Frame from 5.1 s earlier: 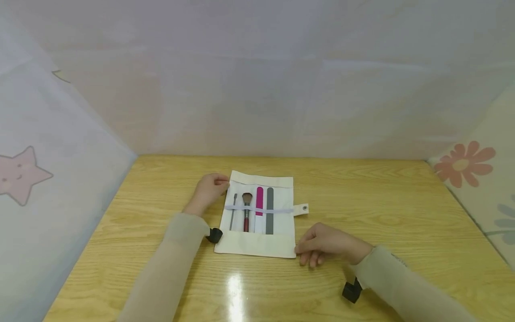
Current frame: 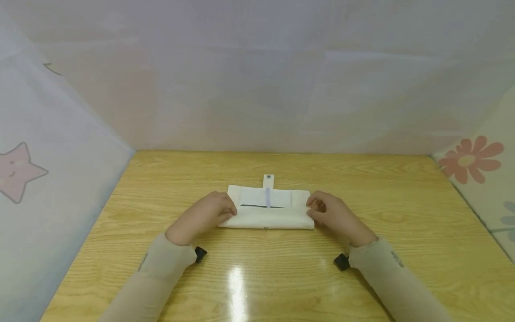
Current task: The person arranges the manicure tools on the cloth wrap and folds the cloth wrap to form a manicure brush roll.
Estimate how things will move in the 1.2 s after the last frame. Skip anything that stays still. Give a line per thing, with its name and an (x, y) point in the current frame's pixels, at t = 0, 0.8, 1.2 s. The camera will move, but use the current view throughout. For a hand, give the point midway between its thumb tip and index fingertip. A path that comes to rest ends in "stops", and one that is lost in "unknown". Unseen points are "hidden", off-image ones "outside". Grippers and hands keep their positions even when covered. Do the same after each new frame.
left hand: (227, 215) (227, 207) (225, 203)

